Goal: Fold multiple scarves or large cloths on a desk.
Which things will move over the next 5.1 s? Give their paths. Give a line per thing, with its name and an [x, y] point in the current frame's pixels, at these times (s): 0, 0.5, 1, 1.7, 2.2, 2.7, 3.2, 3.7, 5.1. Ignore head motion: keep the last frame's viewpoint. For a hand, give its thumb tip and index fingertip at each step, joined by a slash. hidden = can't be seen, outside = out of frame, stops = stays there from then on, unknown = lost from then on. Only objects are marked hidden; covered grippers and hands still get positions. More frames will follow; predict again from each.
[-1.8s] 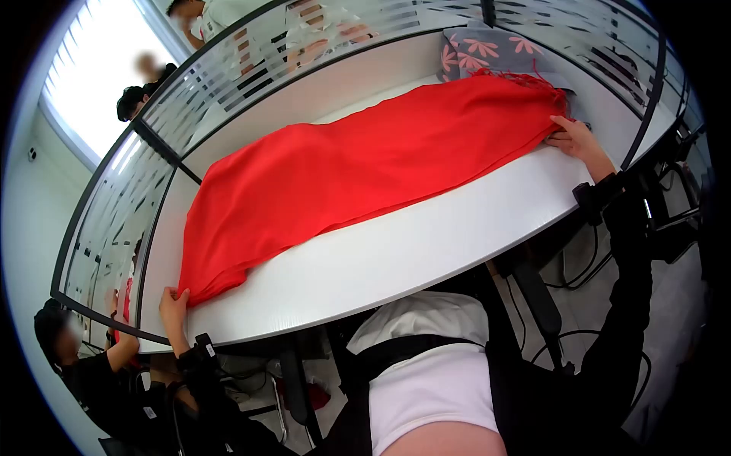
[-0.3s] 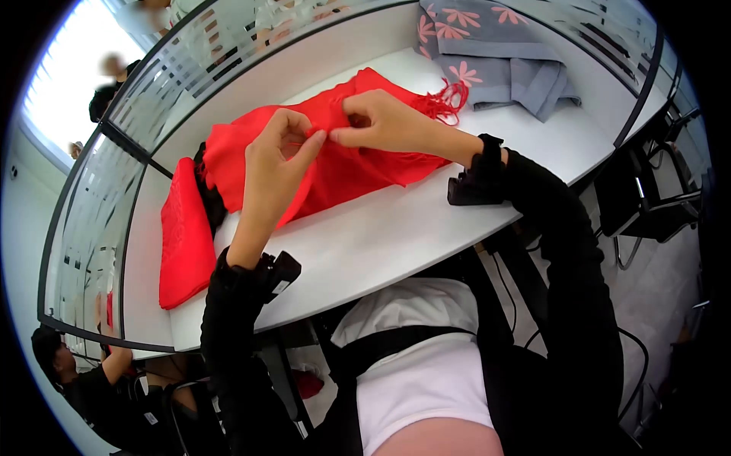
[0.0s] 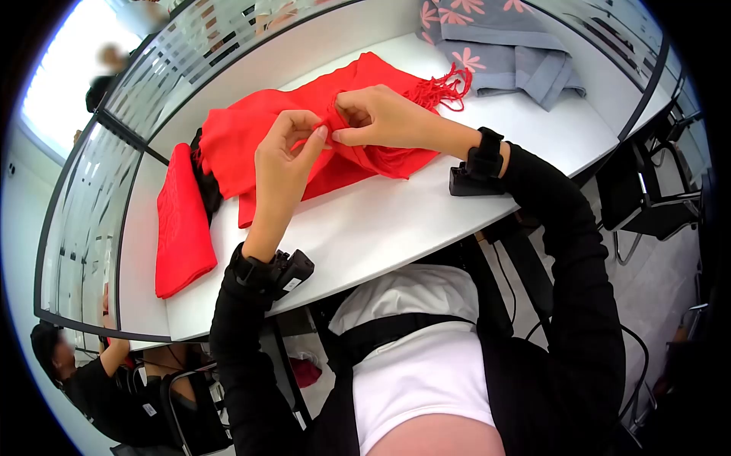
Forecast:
red fringed scarf: [333, 142] [336, 123] [338, 121] [331, 128] [337, 134] [332, 143] [311, 144] [306, 148] [302, 140]
left hand: [323, 128]/[318, 121] [318, 126]/[307, 125] [328, 136]/[320, 133] [324, 141]/[321, 134] [329, 143]/[323, 134] [328, 151]/[324, 141] [323, 154]/[313, 141] [330, 159]/[315, 147] [339, 188]/[338, 183]
right hand: [338, 137]/[355, 126] [327, 154]/[333, 145] [333, 154]/[343, 138] [333, 151]/[337, 142] [336, 144]/[336, 141] [343, 134]/[335, 112] [337, 153]/[327, 139] [348, 117]/[338, 107] [353, 130]/[352, 117]

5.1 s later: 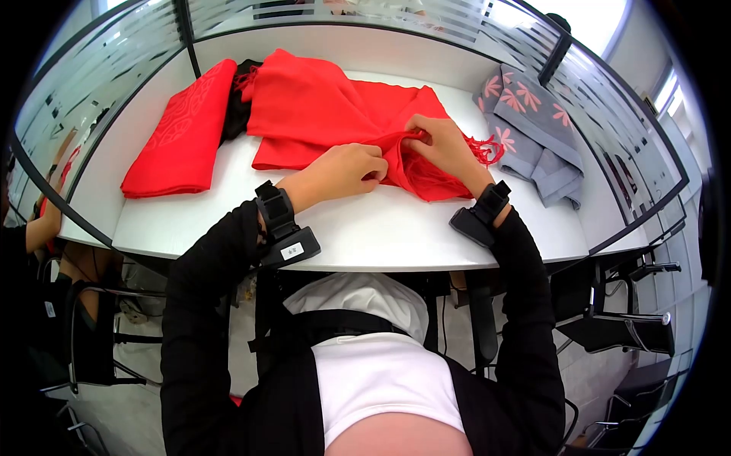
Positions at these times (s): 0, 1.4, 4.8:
left hand: [371, 182]/[373, 178] [377, 168]/[378, 161] unknown

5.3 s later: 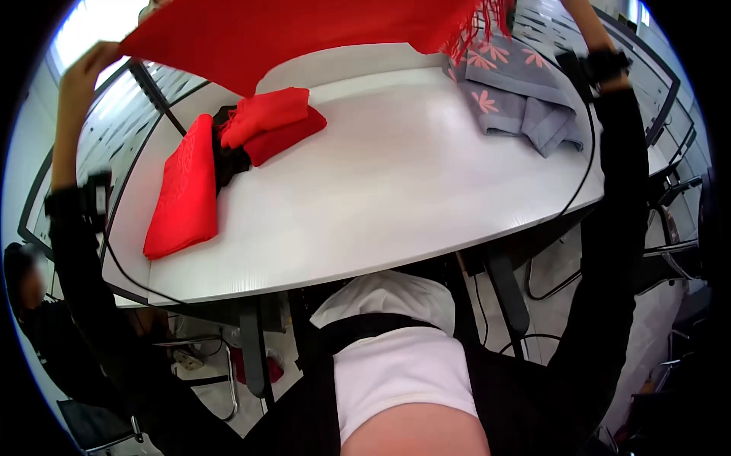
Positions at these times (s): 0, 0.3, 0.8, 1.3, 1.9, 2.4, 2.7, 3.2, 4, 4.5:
red fringed scarf: [308, 25] [350, 150] [337, 175] [356, 179] [357, 185] [358, 188] [360, 189] [360, 185] [357, 183] [349, 176]
left hand: [115, 68]/[121, 63] [210, 246]/[210, 240] [213, 212]/[211, 207] [323, 160]/[333, 140] [332, 169]/[337, 146] [335, 165]/[330, 148] [338, 166]/[334, 153] [312, 195]/[327, 179] [324, 230]/[305, 226] [315, 219]/[301, 205]
right hand: outside [514, 161]/[508, 156] [467, 129]/[462, 129] [363, 160]/[355, 155] [360, 163]/[356, 156] [361, 156]/[360, 153] [362, 159]/[363, 158] [367, 151]/[367, 146] [367, 152]/[362, 148] [357, 136]/[355, 132]

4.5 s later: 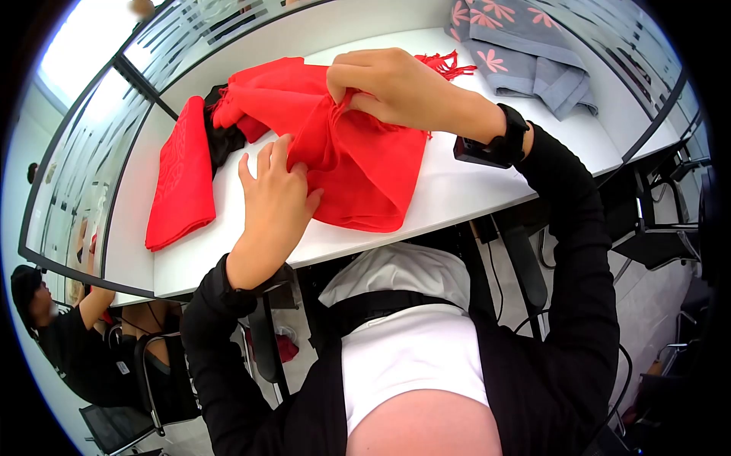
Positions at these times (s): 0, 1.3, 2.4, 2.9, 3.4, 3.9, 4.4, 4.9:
red fringed scarf: [348, 142] [341, 155] [338, 128] [310, 60] outside [359, 196] [352, 140] [348, 143]
left hand: [315, 192]/[298, 178] [298, 207]/[291, 199] [306, 245]/[301, 216] unknown
right hand: [354, 97]/[350, 93] [350, 123]/[348, 122] [379, 47]/[367, 48] unknown

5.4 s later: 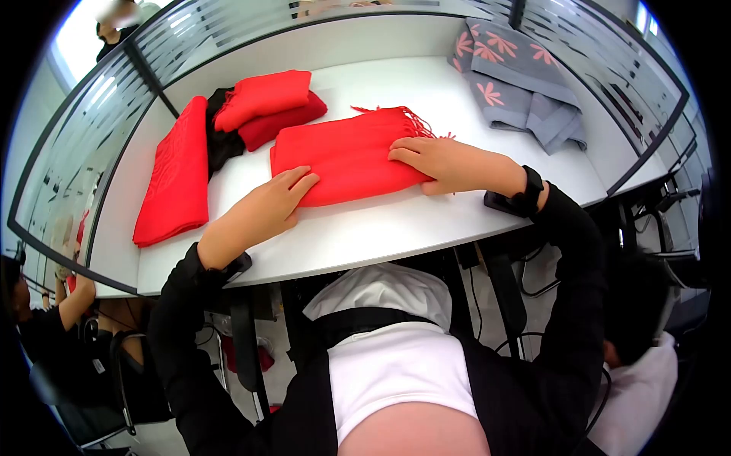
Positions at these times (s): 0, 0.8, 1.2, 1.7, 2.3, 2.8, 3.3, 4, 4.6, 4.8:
red fringed scarf: [348, 157] [358, 170] [345, 183] [335, 179] [358, 163] [349, 174] [347, 176] [356, 183] stops
left hand: [292, 212]/[317, 177] [293, 227]/[306, 204] [271, 240]/[287, 213] [290, 256]/[303, 192] [335, 218]/[339, 192] [266, 261]/[289, 230] [277, 255]/[292, 209] [339, 271]/[348, 222] [305, 256]/[328, 228] [304, 243]/[317, 217]
right hand: [423, 185]/[398, 160] [431, 168]/[415, 159] [418, 170]/[409, 158] [410, 166]/[398, 155] [416, 190]/[399, 167] [415, 180]/[387, 170] [397, 203]/[376, 164] [388, 258]/[369, 220] [424, 214]/[409, 198] [425, 206]/[412, 190]

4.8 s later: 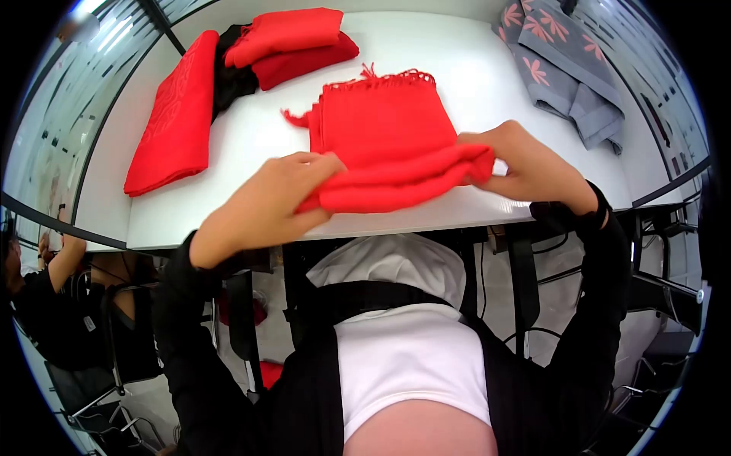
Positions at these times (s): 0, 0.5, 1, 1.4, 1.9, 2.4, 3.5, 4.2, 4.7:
red fringed scarf: [388, 142] [378, 128] [380, 126] [384, 108] [391, 105] [388, 105] [436, 46] [391, 70] [386, 89]
left hand: [323, 202]/[342, 173] [312, 120]/[308, 104] [356, 190]/[367, 126] [348, 153]/[376, 103] [337, 71]/[345, 75] [350, 97]/[347, 71] [358, 93]/[364, 90] [352, 77]/[342, 58] [352, 102]/[369, 71]
right hand: [472, 178]/[459, 157] [415, 98]/[426, 92] [442, 162]/[411, 116] [446, 134]/[416, 97] [429, 66]/[424, 76] [428, 85]/[429, 69] [442, 78]/[428, 53] [414, 106]/[394, 77] [517, 36]/[526, 18]

